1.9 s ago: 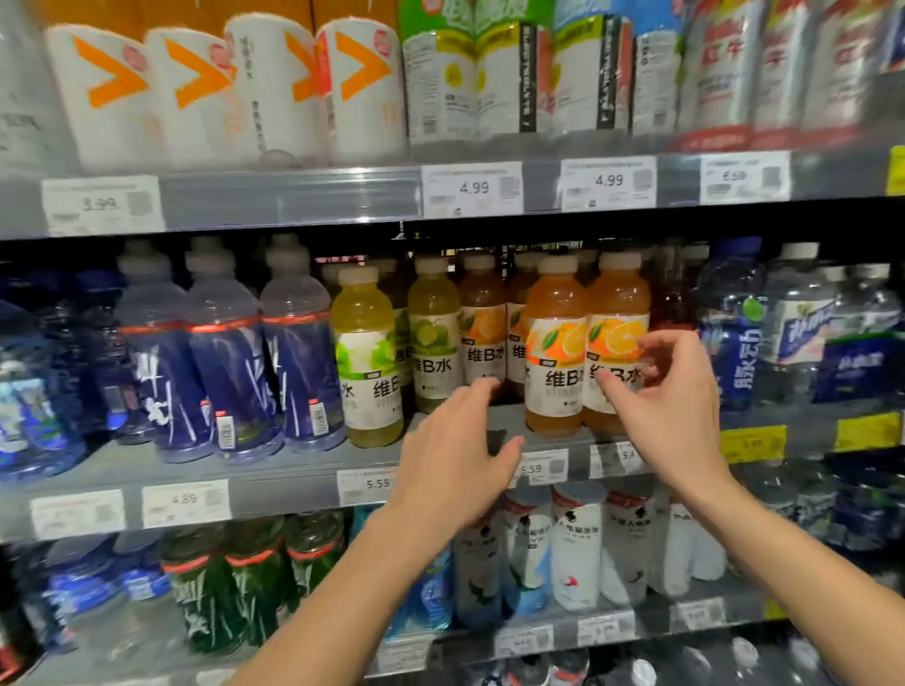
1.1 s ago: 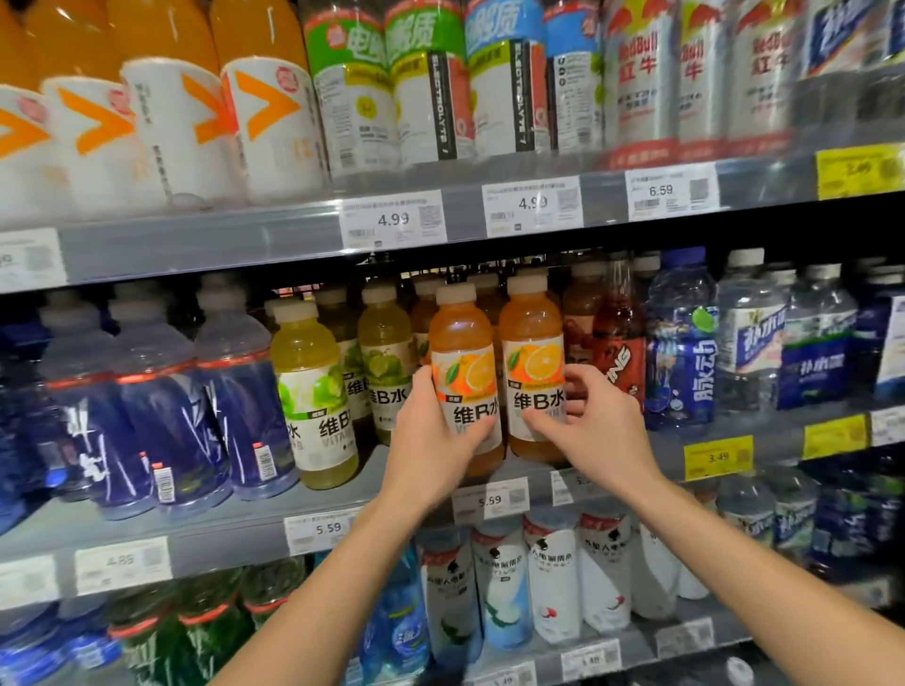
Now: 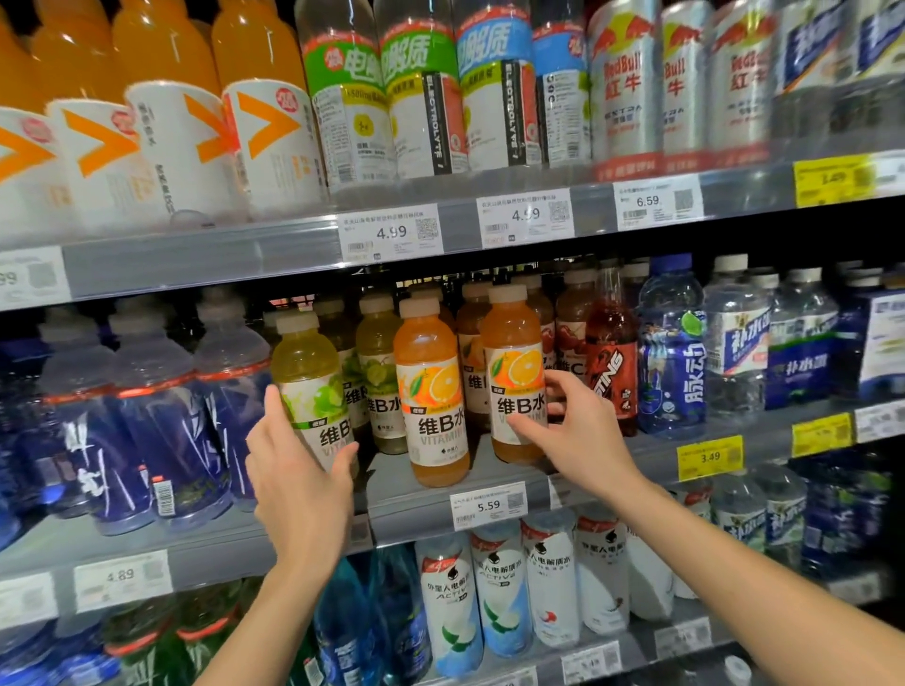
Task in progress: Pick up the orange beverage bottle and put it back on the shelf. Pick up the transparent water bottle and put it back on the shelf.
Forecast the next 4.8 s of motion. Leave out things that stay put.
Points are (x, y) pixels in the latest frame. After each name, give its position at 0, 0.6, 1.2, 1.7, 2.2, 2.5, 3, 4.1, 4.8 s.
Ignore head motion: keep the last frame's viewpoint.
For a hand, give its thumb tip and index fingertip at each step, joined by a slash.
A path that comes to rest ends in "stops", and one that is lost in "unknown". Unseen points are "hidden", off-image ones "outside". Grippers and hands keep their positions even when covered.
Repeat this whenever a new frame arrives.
lime vitamin B drink bottle: (312, 400) (335, 403) stops
red Sting bottle with black cap: (612, 351) (623, 357) (607, 375) outside outside outside outside outside outside
left hand: (353, 442)/(271, 389) (371, 443)/(289, 394) (380, 510)/(371, 492) outside/(179, 682) outside outside outside outside outside
right hand: (508, 413)/(529, 371) (598, 321)/(638, 296) (591, 355)/(620, 319) (355, 588)/(361, 551) outside outside outside outside outside

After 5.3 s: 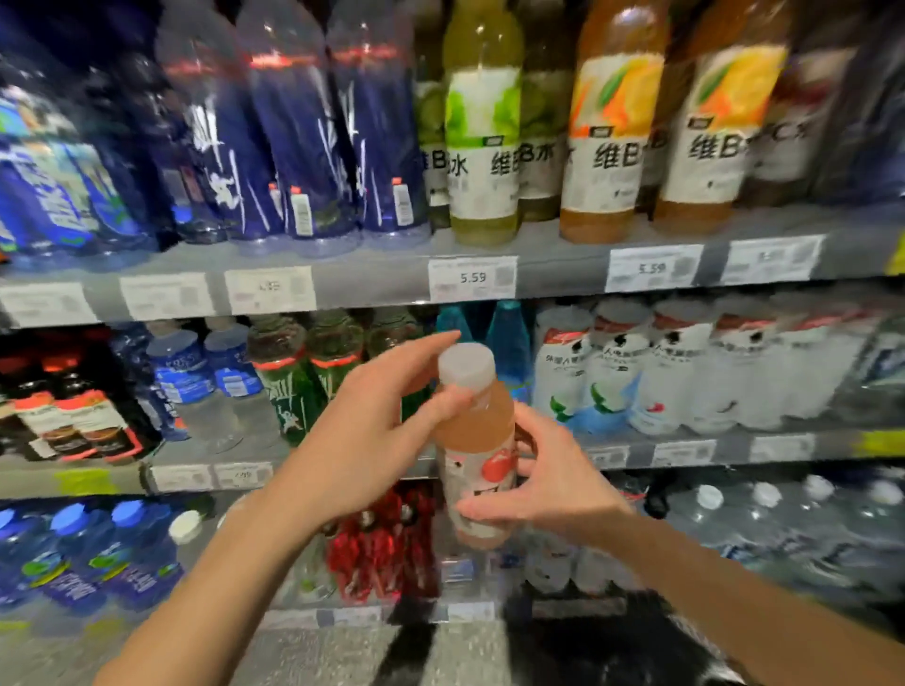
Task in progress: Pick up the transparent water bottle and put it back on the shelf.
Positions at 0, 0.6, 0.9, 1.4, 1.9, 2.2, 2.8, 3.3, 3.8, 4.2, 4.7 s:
pink vitamin C drink bottle: (477, 446) outside outside (862, 71) (848, 84) (864, 69) stops
blue Mizone bottle: hidden outside outside outside outside outside outside outside outside (553, 188) (221, 300)
left hand: (469, 389)/(466, 334) (661, 391)/(628, 363) (660, 385)/(645, 361) (685, 359)/(641, 339) (672, 365)/(636, 347) (686, 369)/(645, 349) (733, 384)/(696, 358) (736, 384)/(688, 365) (558, 415)/(527, 392) (375, 457)/(367, 433) (270, 464)/(245, 362)
right hand: (458, 504)/(465, 417) (872, 308)/(881, 231) outside (806, 122)/(872, 51) (797, 127)/(834, 84) outside outside outside (846, 152)/outside (487, 266)/(542, 103) (203, 336)/(278, 192)

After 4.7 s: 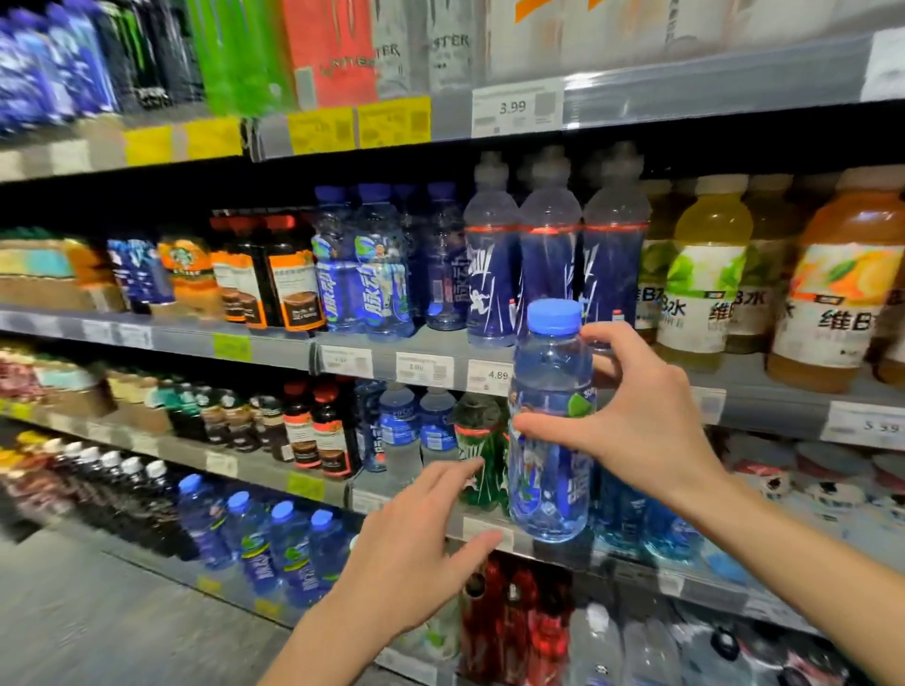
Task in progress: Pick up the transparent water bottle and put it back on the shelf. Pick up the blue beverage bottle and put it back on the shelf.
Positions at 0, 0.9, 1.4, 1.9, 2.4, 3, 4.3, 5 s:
blue Mizone bottle: (552, 421) (417, 247) (424, 268) stops
left hand: (511, 529)/(495, 445) (426, 310)/(395, 257) (430, 309)/(406, 285) (449, 362)/(437, 354) (727, 414)/(689, 407) outside outside/(859, 476) (628, 559)/(603, 532)
right hand: (512, 433)/(558, 340) (379, 251)/(430, 195) (398, 256)/(437, 215) (475, 313)/(487, 279) (814, 397)/(819, 361) outside outside (812, 562)/(818, 546)

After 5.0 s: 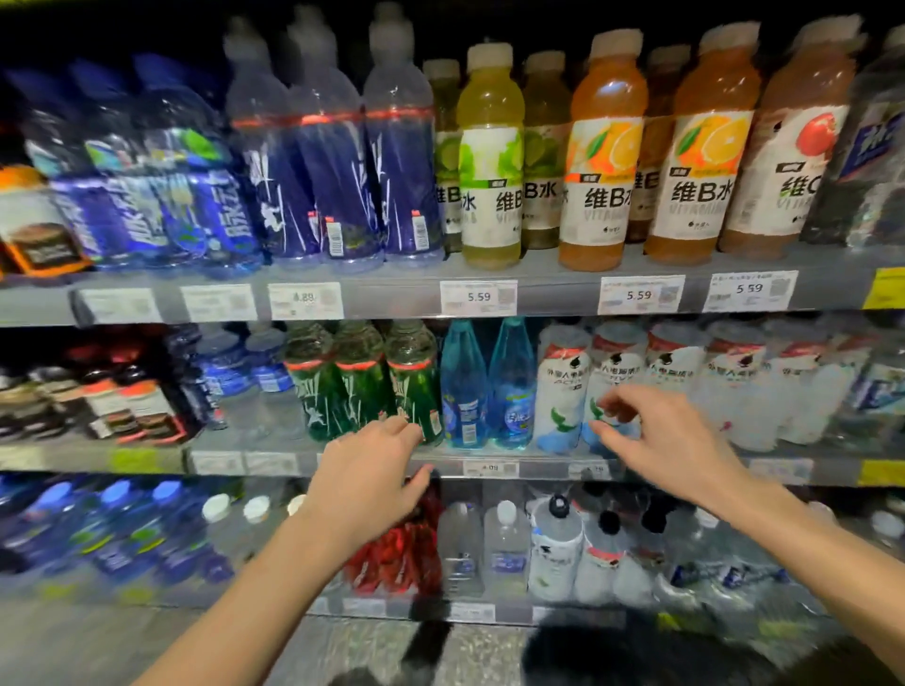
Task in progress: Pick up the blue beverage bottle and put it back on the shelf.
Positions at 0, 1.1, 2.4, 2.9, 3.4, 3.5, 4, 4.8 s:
Pocari Sweat bottle with white cap: (229, 379) (229, 379) (196, 404) (357, 412) (727, 413) (779, 417) outside outside
left hand: (437, 459)/(420, 440) (280, 450)/(268, 434) (185, 426)/(169, 405) (315, 472)/(299, 444) (596, 462)/(582, 422) (648, 459)/(632, 418) (819, 455)/(806, 411) outside
right hand: (587, 425)/(596, 412) (390, 449)/(396, 426) (169, 418)/(184, 374) (330, 405)/(351, 359) (708, 390)/(751, 329) (765, 392)/(811, 332) outside outside

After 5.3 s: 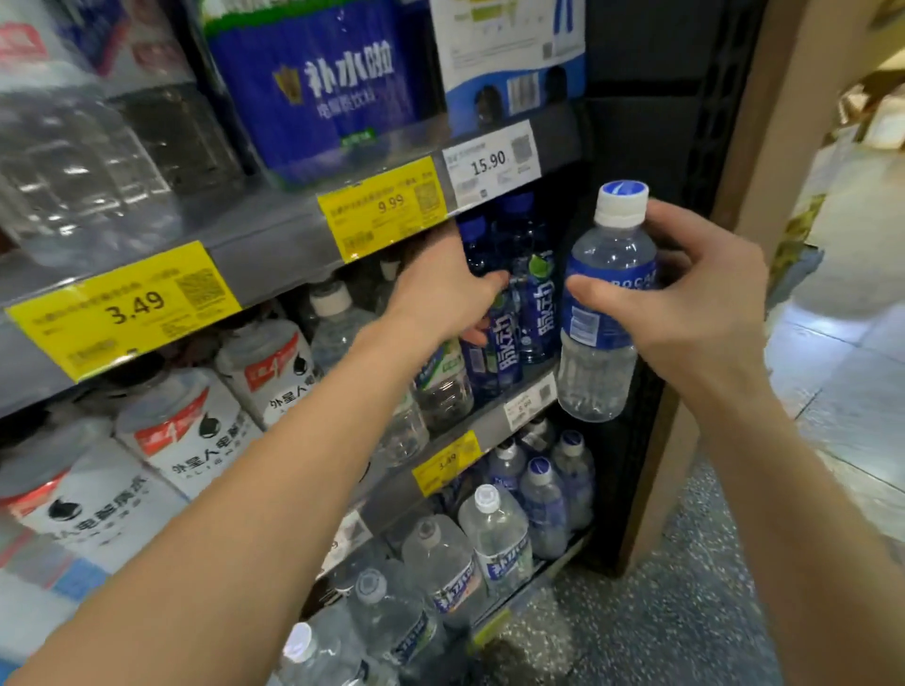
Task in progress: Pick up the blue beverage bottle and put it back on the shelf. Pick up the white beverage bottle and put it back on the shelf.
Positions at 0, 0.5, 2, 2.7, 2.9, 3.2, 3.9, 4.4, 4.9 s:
Pocari Sweat bottle with white cap: (605, 304) (614, 280) (468, 308) hidden hidden hidden hidden hidden hidden
dark blue Mizone bottle: (488, 311) (519, 317) (102, 574) hidden hidden hidden hidden hidden hidden
left hand: (507, 273)/(497, 250) (563, 336)/(519, 284) (261, 488)/(205, 417) unknown
right hand: (573, 278)/(606, 208) (585, 257)/(645, 196) (460, 297)/(497, 251) outside outside unknown

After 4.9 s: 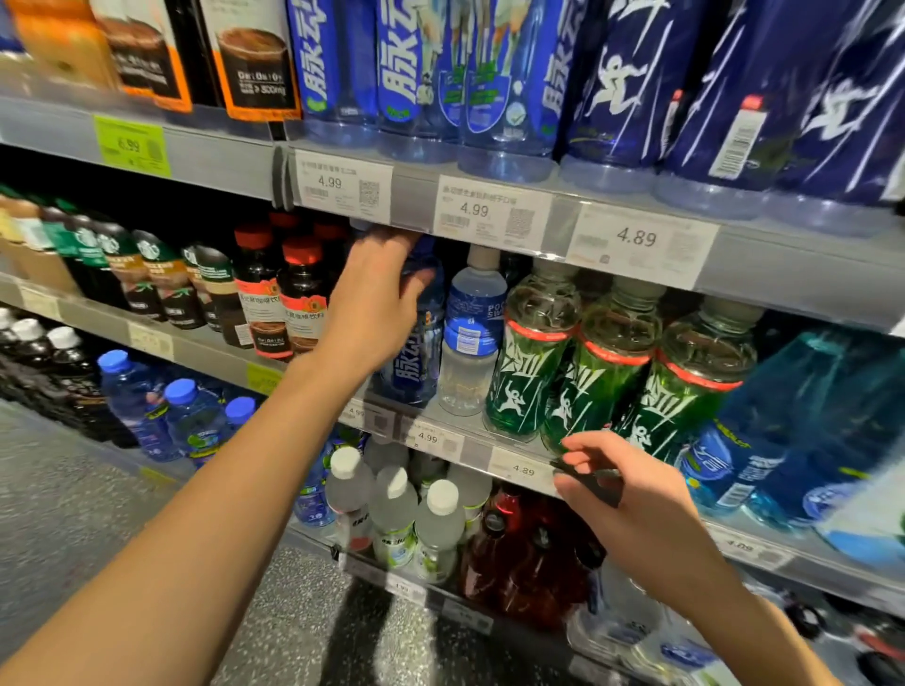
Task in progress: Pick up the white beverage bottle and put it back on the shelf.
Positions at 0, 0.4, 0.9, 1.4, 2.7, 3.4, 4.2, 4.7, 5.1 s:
dark blue Mizone bottle: (413, 325) (418, 280) (418, 280) (418, 280) hidden hidden hidden hidden hidden
Pocari Sweat bottle with white cap: (471, 330) (471, 330) (463, 350) (554, 399) outside outside outside outside outside
left hand: (421, 274)/(420, 248) (496, 349)/(463, 255) (501, 372)/(466, 301) (644, 435)/(605, 329) outside outside unknown
right hand: (557, 479)/(558, 452) (611, 510)/(616, 488) (681, 536)/(685, 509) (764, 566)/(765, 520) outside outside unknown

